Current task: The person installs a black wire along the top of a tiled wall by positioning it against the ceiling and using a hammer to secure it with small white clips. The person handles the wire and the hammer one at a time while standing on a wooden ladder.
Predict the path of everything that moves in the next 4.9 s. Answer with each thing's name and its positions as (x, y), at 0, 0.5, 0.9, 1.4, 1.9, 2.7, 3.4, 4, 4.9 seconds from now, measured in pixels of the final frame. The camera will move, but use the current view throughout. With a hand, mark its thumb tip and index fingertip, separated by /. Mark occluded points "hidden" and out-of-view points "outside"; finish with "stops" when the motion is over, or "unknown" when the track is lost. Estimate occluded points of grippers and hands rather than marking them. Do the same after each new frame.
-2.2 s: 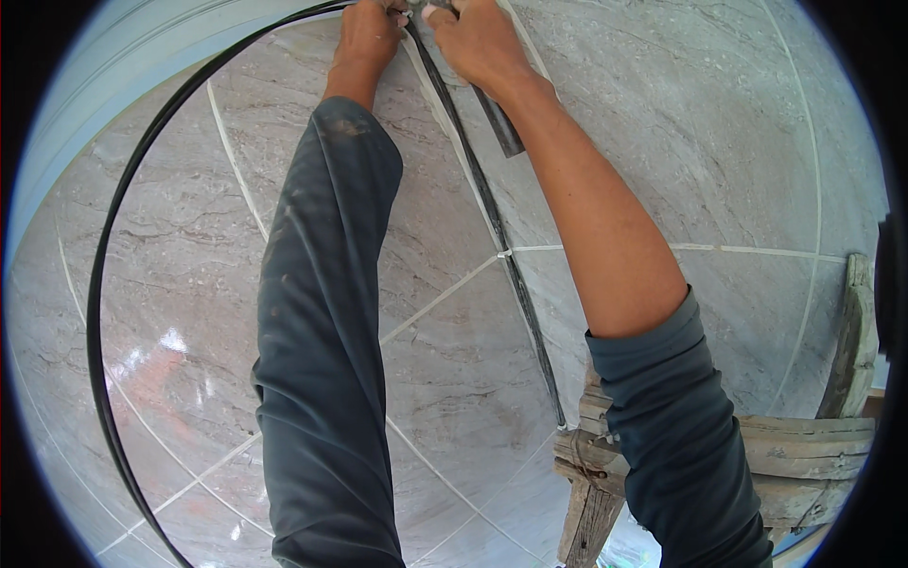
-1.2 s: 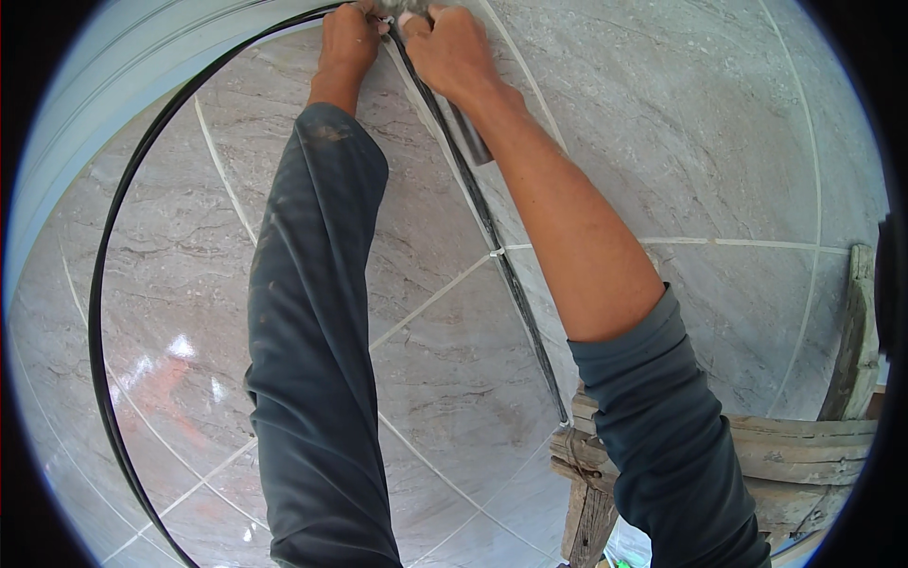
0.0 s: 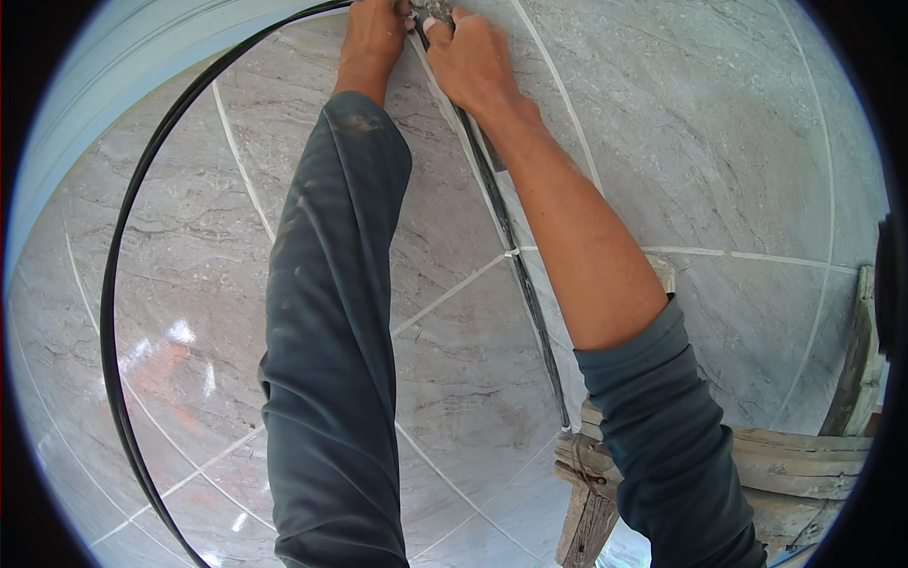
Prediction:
black wire: (130, 190) (131, 182) (137, 182) (116, 180) (119, 187) (142, 181) (137, 179) (138, 184) (147, 168)
left hand: outside/(399, 11) (399, 13)/(401, 3) (399, 16)/(403, 3) (400, 20)/(407, 2) (403, 22)/(410, 4) (399, 19)/(404, 4) stops

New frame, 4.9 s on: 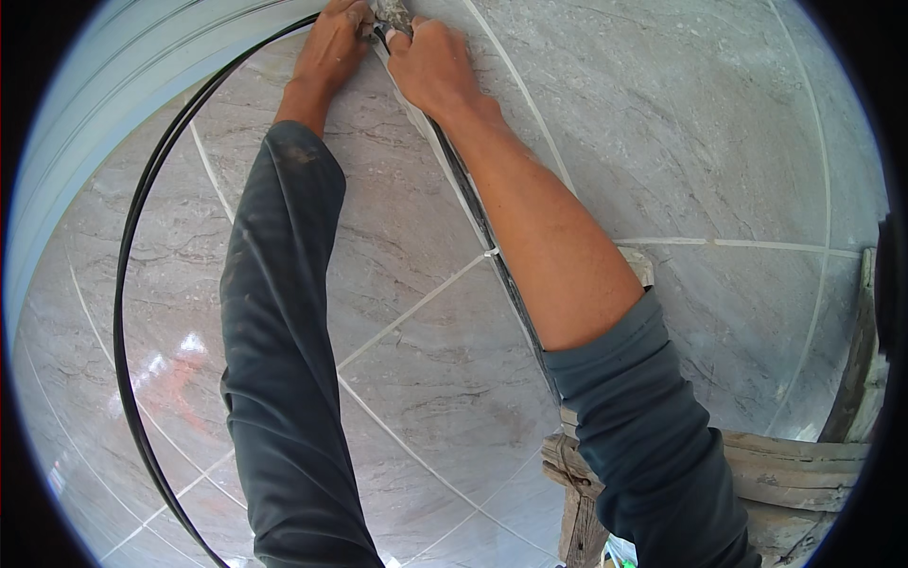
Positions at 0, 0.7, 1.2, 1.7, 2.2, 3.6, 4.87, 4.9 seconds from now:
left hand: (358, 25)/(369, 16) (366, 22)/(374, 17) (361, 23)/(371, 13) (362, 24)/(373, 13) (361, 22)/(373, 13) (371, 23)/(375, 16) (378, 20)/(388, 17) (379, 18)/(389, 15)
right hand: (395, 35)/(412, 41) (401, 27)/(416, 33) (401, 31)/(418, 37) (401, 33)/(418, 39) (402, 38)/(419, 49) (415, 15)/(435, 26) (398, 26)/(421, 32) (394, 21)/(418, 30)

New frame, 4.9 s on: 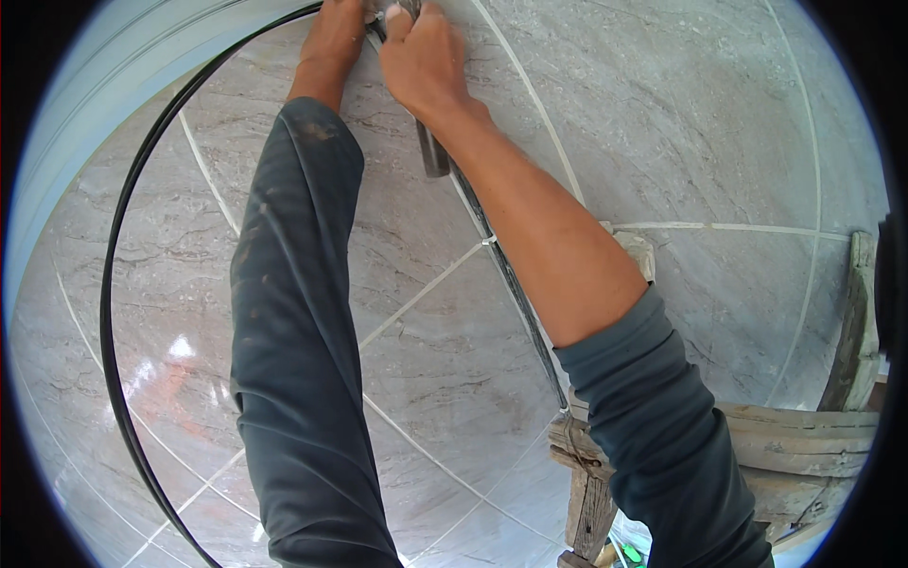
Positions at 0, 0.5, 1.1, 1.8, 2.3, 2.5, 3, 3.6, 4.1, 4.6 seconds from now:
claw hammer: (421, 80) (451, 150) (442, 52) (426, 61) (426, 49) (427, 49) (427, 57) (429, 28) outside (413, 13)
black wire: (126, 190) (151, 209) (155, 193) (138, 170) (136, 166) (136, 166) (140, 158) (160, 173) (163, 207) (169, 295)
small white cable clip: (377, 16) (378, 20) (382, 14) (377, 13) (373, 15) (374, 15) (369, 17) (369, 17) (353, 11) (308, 76)
left hand: (372, 6)/(382, 3) (369, 10)/(368, 5) (366, 11)/(371, 3) (361, 10)/(367, 5) (358, 10)/(362, 5) (358, 9)/(360, 5) (361, 11)/(364, 5) (357, 17)/(369, 7) (342, 20)/(352, 8) (289, 88)/(297, 75)
right hand: (393, 7)/(415, 16) (424, 70)/(453, 110) (431, 20)/(437, 67) (413, 30)/(430, 62) (424, 15)/(432, 49) (416, 24)/(427, 57) (419, 31)/(429, 63) outside/(422, 40) outside/(426, 9) (349, 14)/(374, 56)

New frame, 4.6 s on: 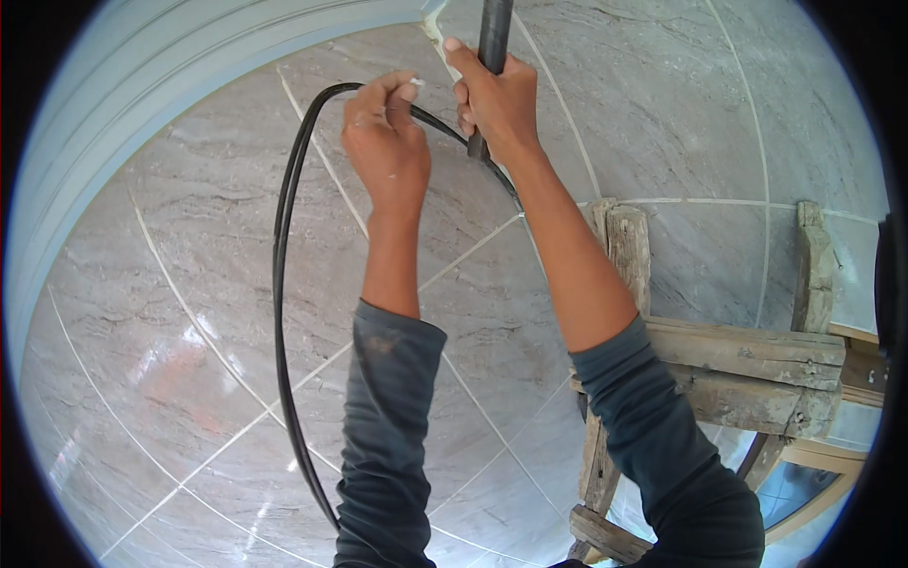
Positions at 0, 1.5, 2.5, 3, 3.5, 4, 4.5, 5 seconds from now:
claw hammer: (491, 51) (633, 435) (608, 475) (611, 487) (608, 492) (645, 544) (695, 558) (692, 560)
small white cable clip: (417, 82) (556, 479) (549, 511) (553, 514) (558, 522) (613, 520) (669, 513) hidden
left hand: (403, 88)/(408, 80) (532, 480)/(555, 481) (550, 518)/(550, 514) (549, 516)/(550, 511) (558, 530)/(560, 519) (603, 517)/(607, 510) (664, 510)/(668, 514) (842, 435)/(851, 429)
right hand: (451, 45)/(462, 76) (577, 471)/(575, 469) (561, 512)/(560, 513) (563, 516)/(563, 511) (563, 526)/(567, 524) (659, 553)/(670, 533) (706, 561)/(713, 557) (702, 558)/(710, 558)

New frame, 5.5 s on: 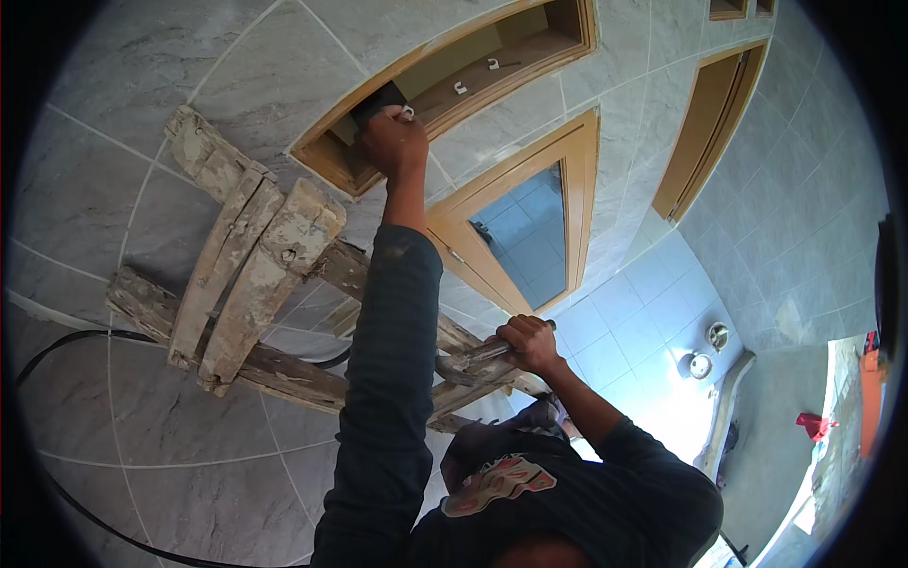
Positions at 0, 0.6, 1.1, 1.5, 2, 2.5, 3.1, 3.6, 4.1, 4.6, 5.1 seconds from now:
claw hammer: (490, 354) (487, 355) (485, 356) (482, 356) (485, 351) (503, 339) (507, 326) (359, 344) (330, 366) (332, 362) (334, 357)
small white cable clip: (460, 88) (460, 88) (464, 91) (468, 88) hidden hidden (104, 356) (208, 455) (281, 431) (279, 418) (287, 425)
thin dark nail: (511, 65) (511, 65) (511, 65) (511, 65) (511, 65) hidden hidden hidden (271, 439) (258, 433) (258, 438)
left hand: (406, 115)/(406, 112) (398, 121)/(392, 110) (458, 93)/(461, 75) (465, 88)/(471, 77) (484, 75)/(489, 59) (542, 77)/(536, 57) (133, 304)/(130, 291) (221, 424)/(212, 413) (293, 425)/(286, 415) (290, 416)/(282, 408) (297, 419)/(290, 417)
right hand: (497, 343)/(505, 337) (500, 347)/(504, 339) (500, 348)/(505, 340) (500, 351)/(505, 339) (500, 344)/(505, 337) (508, 332)/(514, 331) (516, 324)/(516, 316) (331, 384)/(333, 375) (305, 402)/(310, 397) (304, 401)/(314, 402) (311, 402)/(319, 406)

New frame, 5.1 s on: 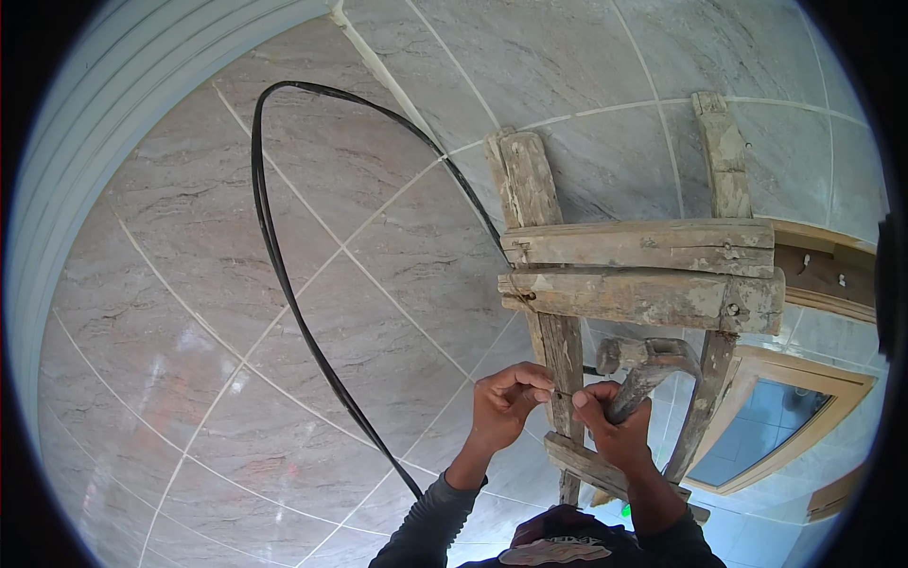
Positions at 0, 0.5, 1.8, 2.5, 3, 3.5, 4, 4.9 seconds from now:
claw hammer: (634, 386) (621, 397) (555, 417) (598, 395) (598, 386) (565, 390) (550, 384) (553, 368)
small white cable clip: (548, 390) (551, 399) hidden (530, 406) (517, 406) (491, 414) (474, 403) (476, 380)
thin dark nail: (562, 395) (567, 405) hidden (546, 397) (520, 407) (491, 412) (476, 404) (482, 378)
left hand: (550, 392)/(551, 386) (552, 397)/(553, 389) (512, 418)/(510, 415) (526, 406)/(527, 399) (515, 415)/(510, 399) (494, 413)/(488, 406) (477, 407)/(471, 399) (480, 384)/(474, 371)
right hand: (581, 395)/(578, 403) (576, 410)/(580, 417) (536, 429)/(535, 414) (549, 414)/(554, 422) (542, 407)/(545, 418) (517, 409)/(519, 419) (506, 403)/(507, 413) (505, 386)/(506, 389)

